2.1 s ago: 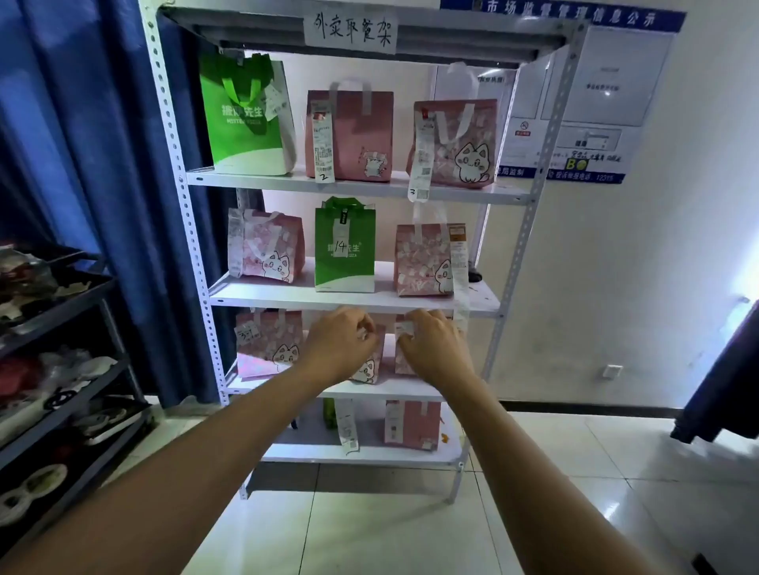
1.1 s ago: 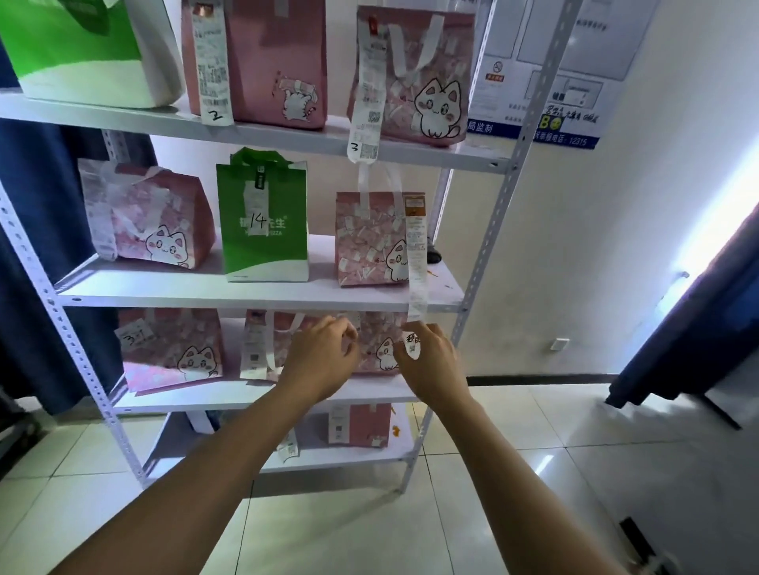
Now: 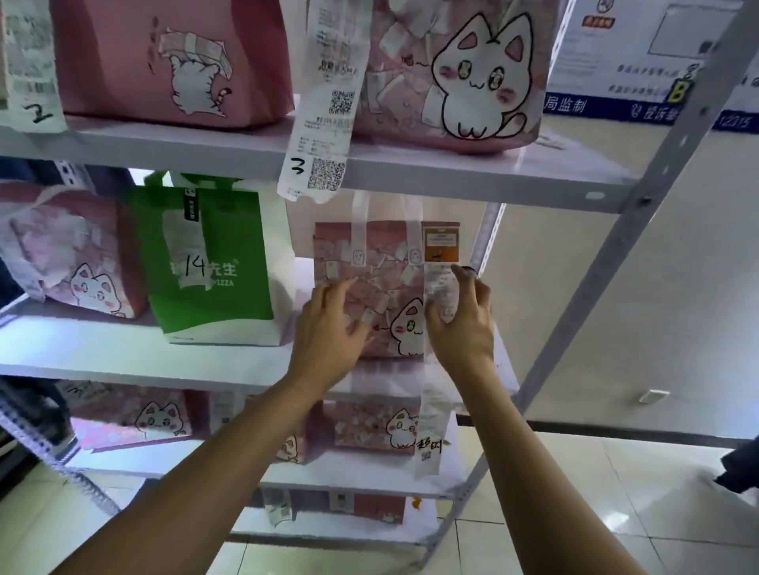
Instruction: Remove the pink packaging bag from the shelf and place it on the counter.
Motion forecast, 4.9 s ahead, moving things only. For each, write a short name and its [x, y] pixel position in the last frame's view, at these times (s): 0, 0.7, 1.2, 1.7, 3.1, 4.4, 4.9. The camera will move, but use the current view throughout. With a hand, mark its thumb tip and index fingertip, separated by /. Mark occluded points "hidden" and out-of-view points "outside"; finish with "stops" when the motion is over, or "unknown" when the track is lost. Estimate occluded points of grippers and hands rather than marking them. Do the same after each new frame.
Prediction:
pink cat-print bag with long receipt: [384, 289] [384, 290] [383, 300] [417, 366] outside outside outside
left hand: [369, 316]/[353, 276] [349, 317]/[322, 285] [326, 321]/[307, 282] [328, 384]/[318, 336] outside outside outside
right hand: [428, 300]/[454, 266] [426, 304]/[454, 273] [455, 318]/[455, 293] [479, 426]/[492, 391] unknown

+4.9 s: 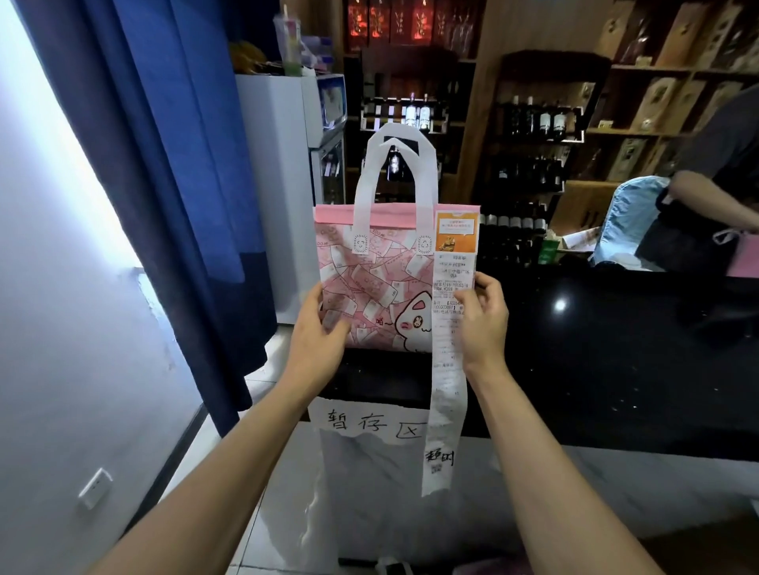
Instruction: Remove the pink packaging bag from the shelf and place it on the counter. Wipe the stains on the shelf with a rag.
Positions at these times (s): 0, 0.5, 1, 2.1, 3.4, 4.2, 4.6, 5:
left hand: [348, 320]/[330, 280] [342, 319]/[329, 284] [345, 363]/[348, 338] outside unknown
right hand: [458, 292]/[463, 278] [466, 298]/[470, 287] [466, 339]/[471, 319] outside unknown

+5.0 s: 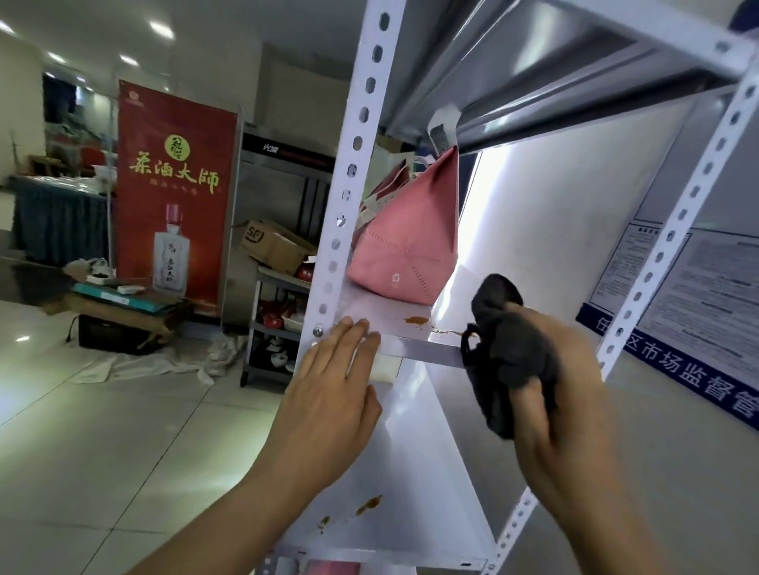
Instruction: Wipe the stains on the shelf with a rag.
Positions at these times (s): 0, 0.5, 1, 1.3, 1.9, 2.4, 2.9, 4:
dark gray rag: [508, 353] [389, 325] [505, 334] [491, 318] [476, 324] [415, 331] [418, 334] [482, 356]
left hand: [365, 390]/[373, 340] [351, 379]/[367, 363] [379, 360]/[383, 339] [383, 369]/[386, 335] [375, 363]/[386, 334] [366, 365]/[379, 333] [366, 361]/[383, 338] [368, 365]/[377, 347]
right hand: [506, 357]/[491, 366] [392, 319]/[394, 331] [498, 317]/[494, 325] [479, 312]/[473, 319] [474, 320]/[470, 331] [431, 315]/[430, 335] [441, 318]/[440, 339] [478, 342]/[478, 359]

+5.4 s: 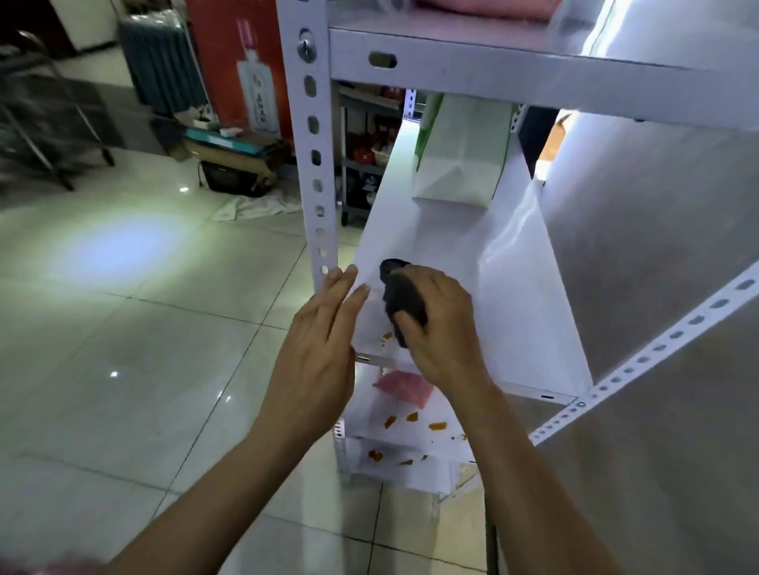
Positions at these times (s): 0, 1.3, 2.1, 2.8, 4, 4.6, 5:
dark gray rag: [403, 300] [446, 309] [407, 315] [420, 302] [494, 369] [439, 486] [395, 435]
left hand: [332, 344]/[357, 289] [351, 398]/[363, 359] [348, 403]/[364, 363] [351, 398]/[361, 363] [361, 453]/[368, 409] [359, 508]/[368, 464] [364, 482]/[366, 443]
right hand: [401, 311]/[397, 277] [410, 324]/[417, 290] [383, 333]/[387, 299] [392, 317]/[397, 286] [458, 391]/[469, 362] [440, 489]/[438, 461] [388, 449]/[394, 420]

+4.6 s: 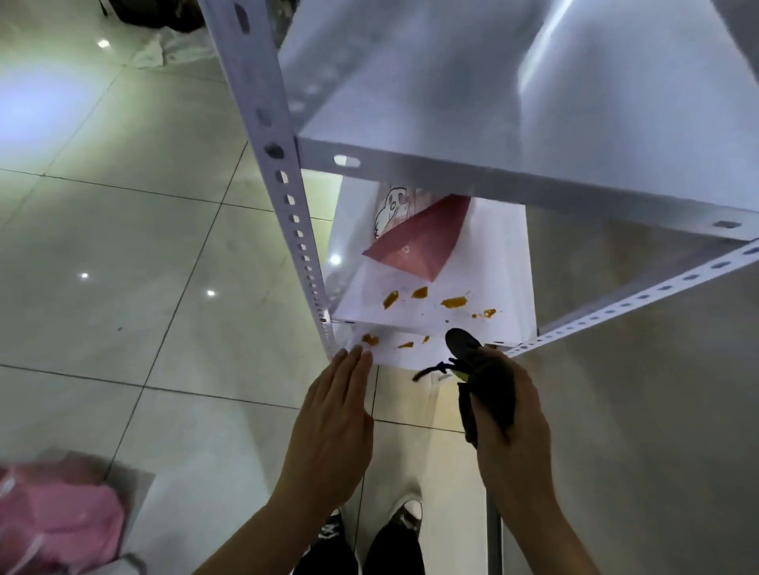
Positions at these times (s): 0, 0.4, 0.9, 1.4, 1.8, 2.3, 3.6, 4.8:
dark gray rag: [479, 382] [403, 315] [373, 289] [407, 302] [361, 300] [377, 311] [478, 291] [473, 307]
left hand: [356, 413]/[365, 356] [361, 375]/[360, 327] [348, 366]/[350, 316] [353, 367]/[349, 316] [351, 361]/[342, 315] [344, 362]/[343, 314] [408, 263]/[402, 225] [370, 370]/[369, 321]
right hand: [479, 384]/[478, 347] [394, 334]/[400, 294] [359, 314]/[362, 280] [383, 325]/[389, 290] [363, 319]/[347, 295] [374, 339]/[363, 306] [453, 307]/[463, 273] [449, 326]/[457, 294]

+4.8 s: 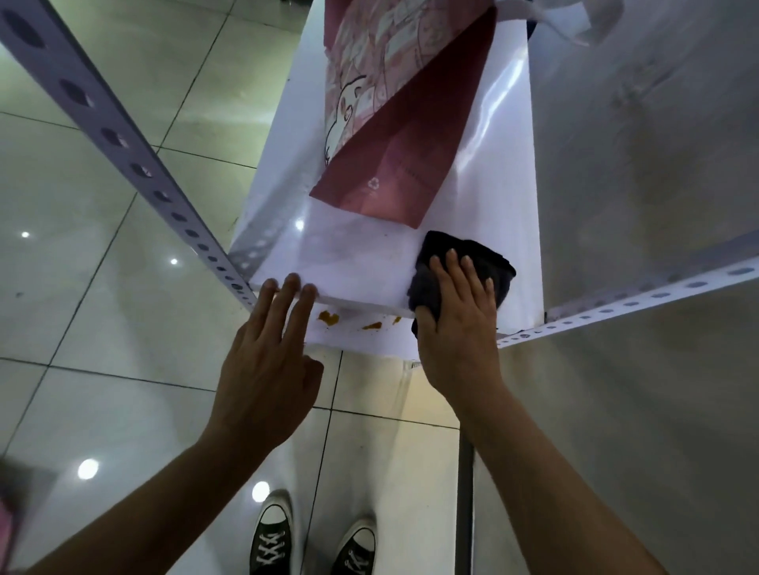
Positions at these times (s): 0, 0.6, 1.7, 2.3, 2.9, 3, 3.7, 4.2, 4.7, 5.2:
dark gray rag: [459, 276] [426, 298] [404, 406] [416, 292] [416, 288] [414, 289] [392, 339] [353, 345] [321, 326] [386, 339]
left hand: [305, 362]/[305, 290] [290, 366]/[304, 291] [314, 445]/[323, 393] [321, 380]/[324, 347] [325, 376]/[320, 341] [324, 377]/[320, 341] [312, 376]/[305, 340] [304, 372]/[300, 340] [290, 373]/[292, 342] [306, 365]/[308, 335]
right hand: [423, 302]/[438, 258] [397, 335]/[402, 286] [413, 388]/[408, 367] [412, 295]/[417, 278] [400, 290]/[419, 271] [399, 294]/[411, 273] [383, 342]/[386, 320] [345, 352]/[343, 333] [297, 330]/[303, 307] [374, 342]/[380, 322]

